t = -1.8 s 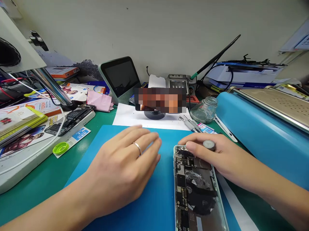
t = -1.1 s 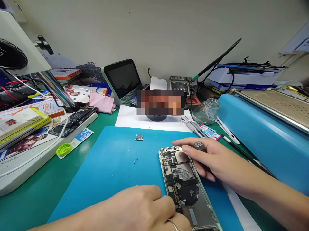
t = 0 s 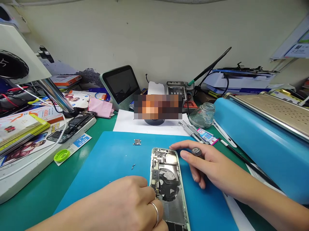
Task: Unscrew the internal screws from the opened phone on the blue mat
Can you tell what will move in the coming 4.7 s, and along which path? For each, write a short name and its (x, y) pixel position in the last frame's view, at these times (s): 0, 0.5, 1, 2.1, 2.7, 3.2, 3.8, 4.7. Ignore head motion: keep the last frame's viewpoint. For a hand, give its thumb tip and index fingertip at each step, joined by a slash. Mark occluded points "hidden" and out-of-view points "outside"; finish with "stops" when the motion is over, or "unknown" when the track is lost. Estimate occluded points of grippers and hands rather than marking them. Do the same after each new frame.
opened mint-green phone: (168, 186) (168, 186) (170, 185) (169, 184) (169, 185) (164, 180) (162, 176) (163, 177)
gray precision screwdriver: (196, 154) (226, 156) (201, 146) (196, 144) (180, 152) (175, 152) (176, 148) (174, 149)
gray precision screwdriver: (190, 132) (190, 132) (190, 132) (190, 132) (190, 132) (190, 132) (190, 132) (196, 136)
left hand: (165, 222)/outside (158, 218)/(144, 230) (161, 216)/(146, 227) outside/(143, 228) outside/(143, 228) (159, 222)/(143, 229) (160, 215)/(142, 230) (166, 215)/(142, 228)
right hand: (175, 148)/(170, 147) (242, 137)/(207, 144) (190, 144)/(179, 131) (184, 147)/(180, 142) (181, 152)/(171, 146) (176, 161)/(166, 147) (177, 161)/(167, 149) (195, 140)/(189, 136)

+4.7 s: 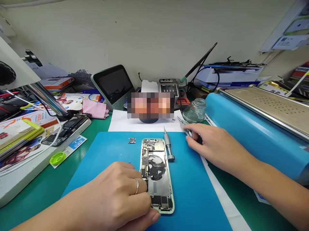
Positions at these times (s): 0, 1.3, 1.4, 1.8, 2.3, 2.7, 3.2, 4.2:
gray precision screwdriver: (188, 130) (173, 144) stops
dark gray ribbed precision screwdriver: (194, 130) (195, 131) (195, 131) (178, 143) (177, 142) (179, 144) (180, 146) (182, 147)
left hand: (157, 204)/(136, 218) (157, 203)/(135, 218) (157, 203)/(135, 217) (155, 205)/(134, 220) (123, 151)/(117, 171) (134, 163)/(122, 178) (132, 158)/(118, 171) (130, 155)/(117, 168)
right hand: (187, 134)/(182, 131) (195, 137)/(190, 137) (194, 137)/(190, 139) (183, 160)/(178, 160) (176, 161)/(170, 154) (176, 166)/(167, 142) (185, 157)/(168, 145) (183, 150)/(176, 149)

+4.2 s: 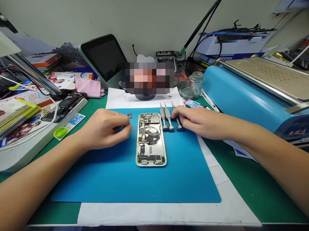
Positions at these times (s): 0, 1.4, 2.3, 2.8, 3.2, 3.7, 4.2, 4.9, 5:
gray precision screwdriver: (168, 117) (168, 116) (198, 99) (183, 117) (174, 123) (165, 121) (163, 124) (149, 138) (150, 140)
left hand: (129, 124)/(117, 135) (130, 126)/(119, 134) (132, 127)/(121, 136) (136, 132)/(123, 139) (138, 139)/(127, 150) (150, 159)/(153, 160) (157, 173)/(157, 167) (149, 172)/(151, 165) (152, 172)/(152, 164)
right hand: (179, 121)/(172, 121) (170, 129)/(168, 124) (226, 71)/(203, 92) (198, 92)/(177, 110) (170, 130)/(158, 110) (160, 130)/(155, 100) (155, 135)/(161, 102) (151, 151)/(139, 117) (153, 151)/(138, 119)

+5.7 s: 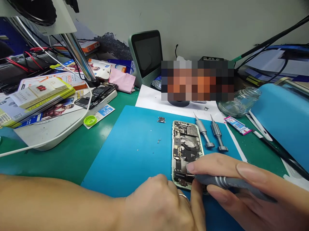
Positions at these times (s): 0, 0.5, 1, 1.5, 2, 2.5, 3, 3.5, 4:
gray precision screwdriver: (222, 183) (217, 169) (218, 177) (217, 178) (220, 172) (218, 170) (219, 170) (218, 173) (219, 173)
left hand: (181, 200)/(177, 198) (183, 192)/(188, 195) (185, 192)/(186, 197) outside/(191, 198) outside/(194, 190) outside/(195, 185) outside/(194, 193) (179, 191)/(191, 190) (180, 192)/(187, 197)
right hand: (206, 181)/(188, 168) (205, 173)/(225, 141) (208, 182)/(224, 163) (206, 181)/(240, 163) (212, 178)/(237, 147) (214, 175)/(234, 147) (210, 179)/(235, 150) (208, 184)/(238, 156) (204, 184)/(240, 156)

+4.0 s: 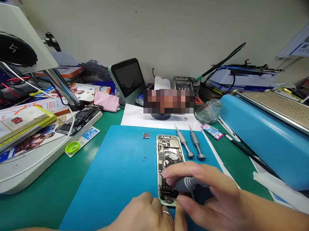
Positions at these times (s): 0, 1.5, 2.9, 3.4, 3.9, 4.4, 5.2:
gray precision screwdriver: (187, 184) (188, 182) (191, 172) (192, 171) (192, 169) (193, 170) (196, 168)
left hand: (170, 209)/(175, 213) (173, 209)/(173, 206) (163, 214)/(175, 195) (159, 209)/(171, 204) (163, 214)/(180, 199) (164, 214)/(184, 197) (167, 214)/(182, 199)
right hand: (184, 196)/(189, 169) (185, 191)/(188, 161) (185, 182)/(190, 149) (187, 180)/(190, 146) (188, 176)/(189, 147) (189, 177)/(187, 147) (191, 176)/(193, 146)

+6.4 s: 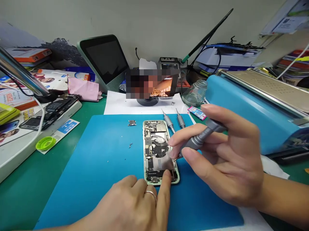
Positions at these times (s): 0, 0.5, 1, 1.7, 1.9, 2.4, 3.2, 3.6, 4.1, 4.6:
gray precision screwdriver: (198, 141) (202, 159) (197, 163) (192, 162) (191, 161) (193, 162) (194, 164) (193, 157) stops
left hand: (182, 216)/(168, 174) (156, 194)/(165, 175) (152, 190)/(158, 180) (159, 194)/(164, 173) (175, 202)/(166, 174) (178, 212)/(166, 172) unknown
right hand: (186, 149)/(202, 111) (192, 165)/(210, 135) (190, 169)/(200, 142) (188, 165)/(191, 144) (188, 167)/(191, 144) (191, 165)/(189, 146) (192, 168)/(196, 139) (197, 162)/(194, 129) (188, 162)/(194, 134) (188, 162)/(193, 135)

